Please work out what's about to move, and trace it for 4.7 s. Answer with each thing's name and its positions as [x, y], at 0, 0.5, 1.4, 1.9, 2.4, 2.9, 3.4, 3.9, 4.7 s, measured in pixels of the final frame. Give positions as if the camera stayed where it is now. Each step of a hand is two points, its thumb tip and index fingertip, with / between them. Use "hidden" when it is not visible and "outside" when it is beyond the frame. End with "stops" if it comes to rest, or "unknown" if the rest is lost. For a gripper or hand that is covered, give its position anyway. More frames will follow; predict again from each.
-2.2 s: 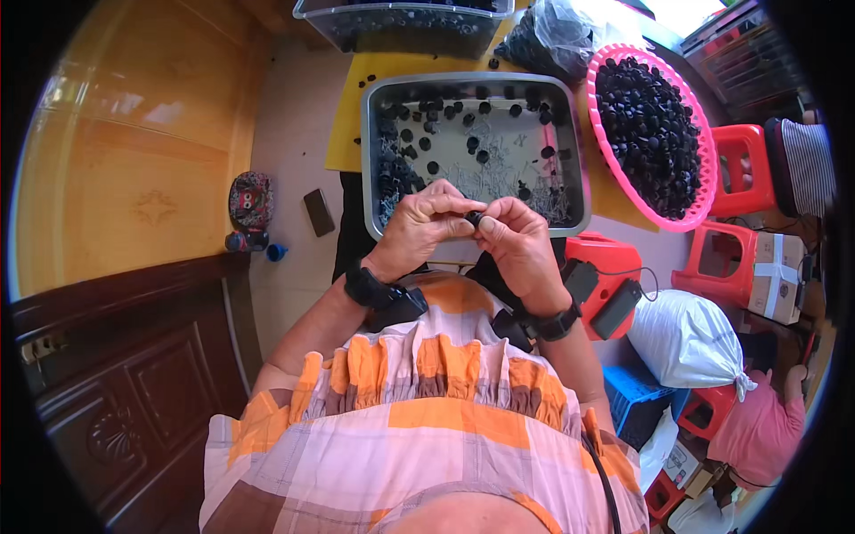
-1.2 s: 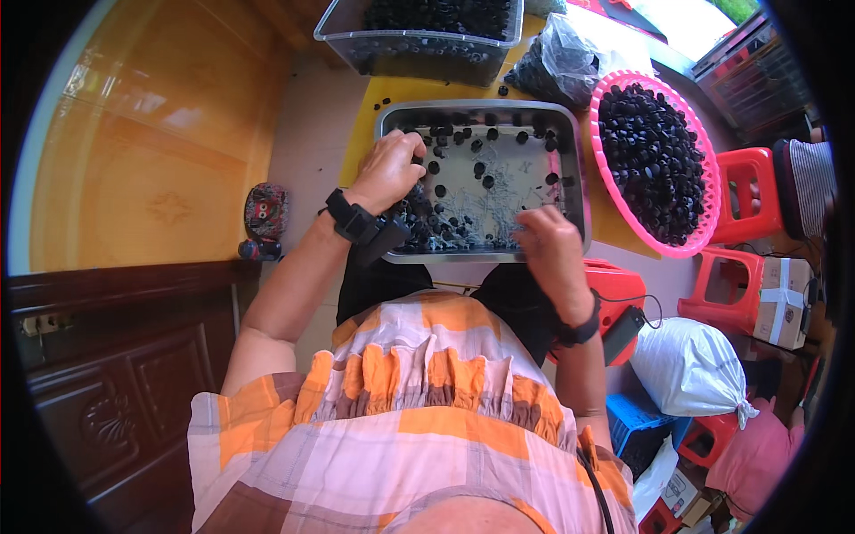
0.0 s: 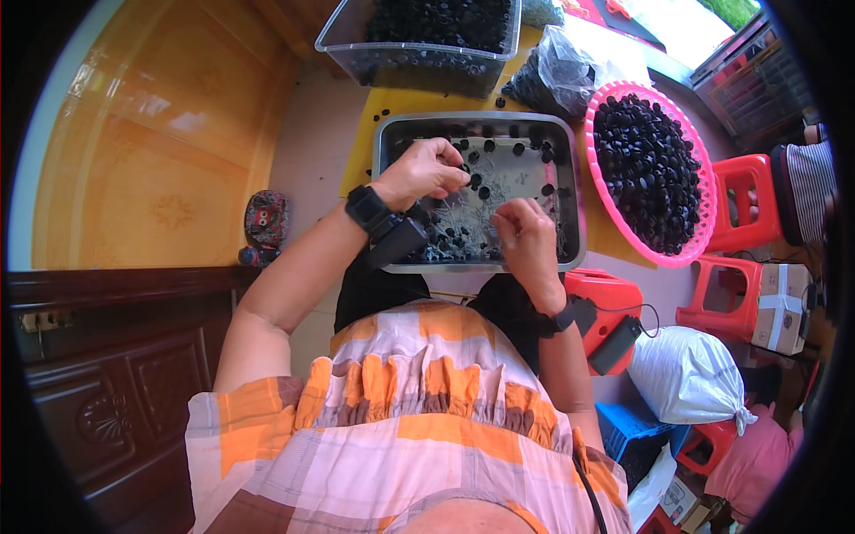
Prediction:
small dark grey plastic wheel: [465, 170] [472, 214] [474, 241] [475, 241] [507, 231] [510, 248] [506, 241] [488, 238] [477, 242]
thin metal pin: hidden [482, 215] [476, 233] hidden hidden hidden hidden hidden hidden
left hand: [460, 177]/[457, 162] [459, 209]/[477, 207] [463, 240]/[471, 230] [465, 240]/[475, 233] [425, 208]/[426, 194] [421, 236]/[428, 215] [463, 222]/[465, 210] [477, 238]/[481, 225] [448, 231]/[463, 221]
right hand: [498, 221]/[504, 219] [490, 223]/[489, 217] [482, 236]/[486, 230] [483, 239]/[484, 237] [520, 227]/[516, 226] [524, 242]/[520, 239] [512, 246]/[513, 235] [495, 242]/[495, 229] [478, 247]/[481, 238]

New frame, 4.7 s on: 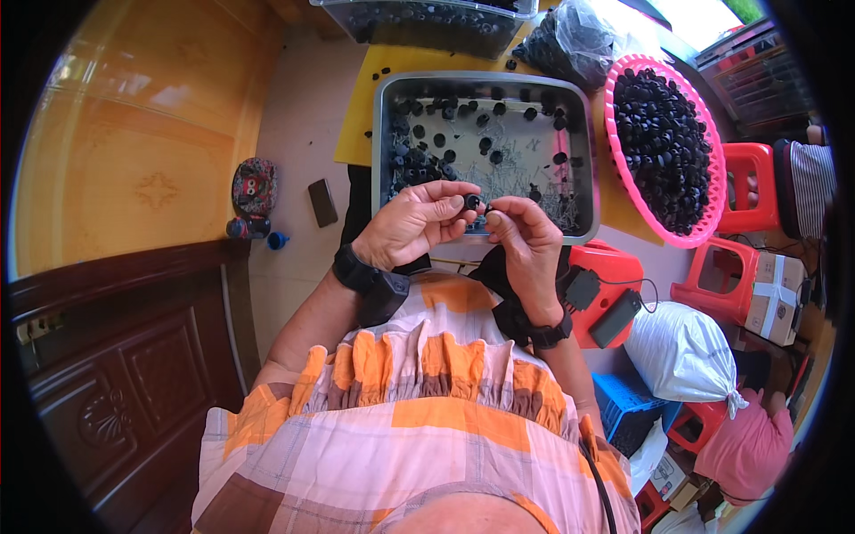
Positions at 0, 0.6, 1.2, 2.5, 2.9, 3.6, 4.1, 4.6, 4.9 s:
black round plastic cap: [472, 202] [479, 210] [480, 213] [482, 220] [484, 218] hidden hidden hidden hidden
left hand: [456, 198]/[472, 188] [466, 208]/[479, 198] [476, 226]/[483, 208] [475, 228]/[487, 210] [481, 229]/[490, 212] [435, 190]/[440, 175] [439, 183]/[439, 174] [430, 179]/[431, 173] [420, 179]/[423, 172]
right hand: [489, 216]/[492, 206] [489, 217]/[491, 207] [495, 217]/[493, 209] [494, 221]/[494, 216] [491, 218]/[500, 212] [633, 184]/[635, 174] [475, 201]/[471, 193] [458, 198]/[458, 188] [473, 197]/[478, 185]

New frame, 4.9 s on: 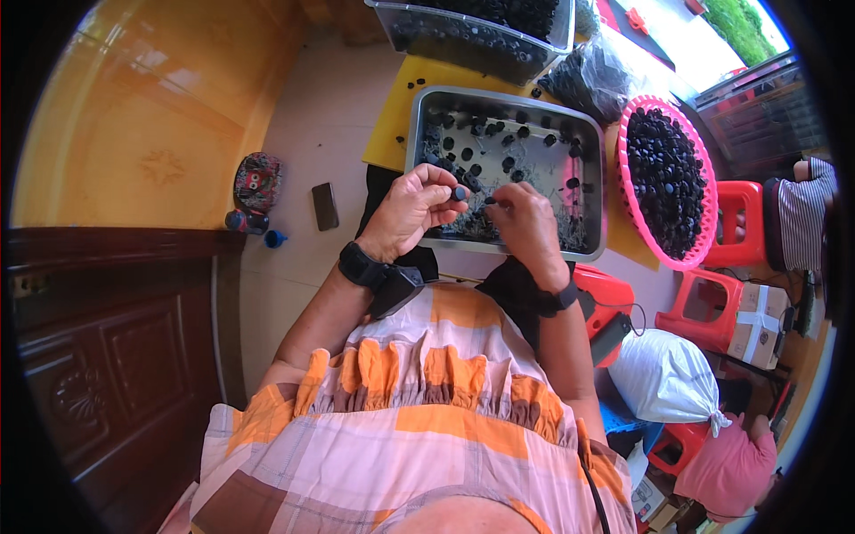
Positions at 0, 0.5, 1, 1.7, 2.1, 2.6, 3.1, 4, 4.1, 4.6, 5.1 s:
small dark grey plastic wheel: [460, 194] [457, 199] [454, 204] [472, 223] [487, 200] hidden hidden [481, 193] [481, 196] [483, 209] [524, 210]
left hand: [449, 187]/[451, 181] [455, 188]/[459, 181] [462, 212]/[465, 192] [479, 231]/[483, 208] [492, 207]/[494, 186] [495, 195]/[493, 177] [489, 180]/[487, 168] [473, 181]/[488, 180] [471, 185]/[484, 184] [471, 195]/[471, 194] [486, 195]/[486, 208]
right hand: [493, 210]/[498, 200] [508, 217]/[510, 210] [514, 206]/[515, 195] [486, 238]/[482, 222] [503, 210]/[505, 205] [511, 199]/[510, 198] [508, 198]/[510, 195] [503, 205]/[510, 201] [501, 206]/[509, 201] [493, 212]/[500, 209] [496, 219]/[503, 209]

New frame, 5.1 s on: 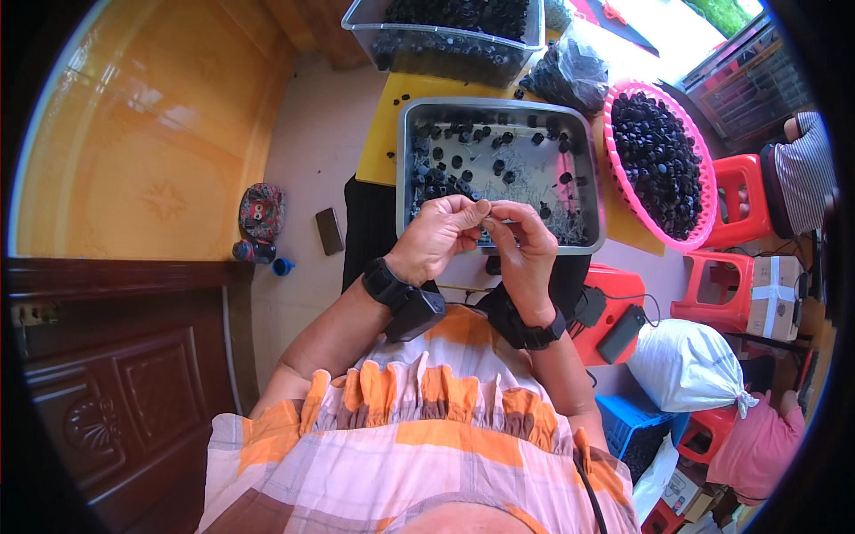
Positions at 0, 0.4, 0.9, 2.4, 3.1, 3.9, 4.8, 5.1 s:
small dark grey plastic wheel: [516, 209] [548, 207] [549, 212] [491, 236] hidden hidden hidden hidden
black round plastic cap: hidden hidden [500, 162] [477, 230] [482, 238] [488, 239] stops
left hand: [477, 199]/[479, 212] [509, 167]/[500, 166] [499, 170]/[498, 157] [464, 228]/[481, 220] [479, 248]/[486, 229] [486, 246]/[488, 231] stops
right hand: [490, 221]/[495, 210] [557, 209]/[558, 197] [559, 216]/[555, 209] [497, 243]/[500, 232] [491, 249]/[493, 238] [503, 244]/[500, 234] [507, 238]/[502, 236] [504, 241]/[501, 241]

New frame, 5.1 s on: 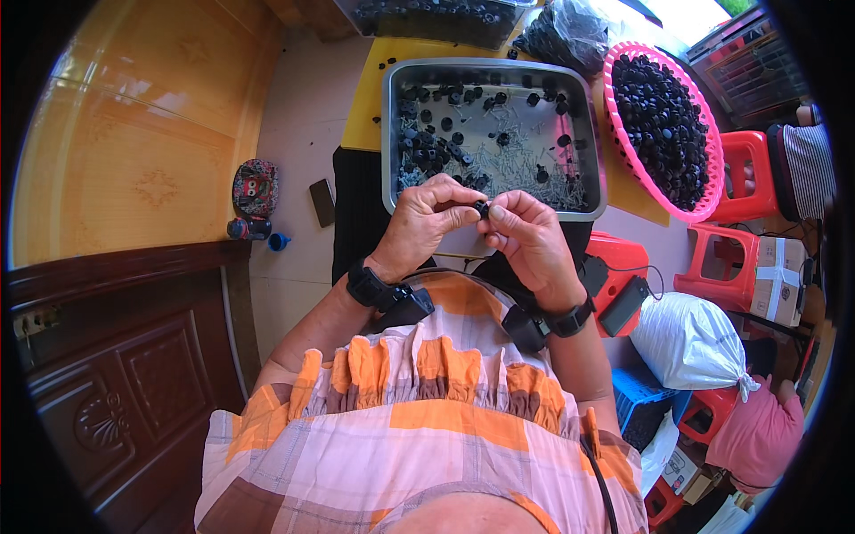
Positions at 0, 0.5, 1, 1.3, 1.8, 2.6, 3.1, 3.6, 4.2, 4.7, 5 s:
left hand: [477, 215]/[484, 201] [482, 217]/[487, 204] [458, 179]/[452, 158] [456, 181]/[455, 164] [463, 167]/[470, 157] [471, 185]/[470, 161] [467, 195]/[467, 165] [471, 197]/[471, 168] [476, 197]/[474, 183] [478, 186]/[475, 182] [481, 187]/[480, 181]
right hand: [498, 208]/[495, 207] [499, 205]/[502, 206] [634, 159]/[635, 153] [585, 173]/[588, 157] [515, 181]/[510, 176] [488, 183]/[488, 173] [485, 185]/[487, 176] [490, 187]/[490, 182] [495, 188]/[498, 179] stops

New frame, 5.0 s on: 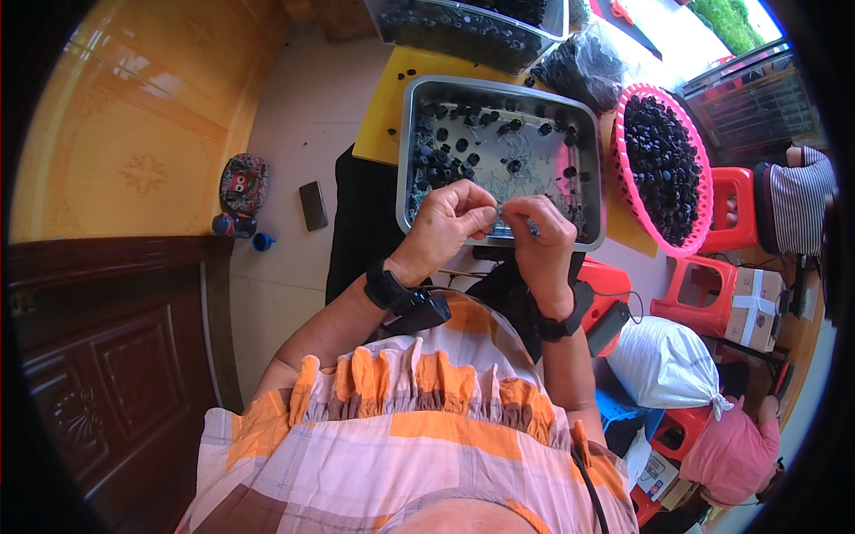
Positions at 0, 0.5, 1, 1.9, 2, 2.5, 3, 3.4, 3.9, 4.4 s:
left hand: [494, 212]/[493, 205] [472, 189]/[477, 185] [469, 193]/[475, 189] [478, 212]/[477, 190] [479, 213]/[477, 190] [482, 216]/[481, 190] [480, 219]/[478, 191] [478, 219]/[477, 192] [477, 221]/[478, 195] [478, 225]/[482, 202]
right hand: [510, 212]/[513, 206] [553, 193]/[557, 189] [522, 199]/[522, 191] [521, 195]/[520, 193] [519, 198]/[518, 194] [502, 214]/[497, 203] [504, 214]/[502, 202] [500, 215]/[497, 206] [498, 220]/[495, 211] [498, 223]/[495, 215]

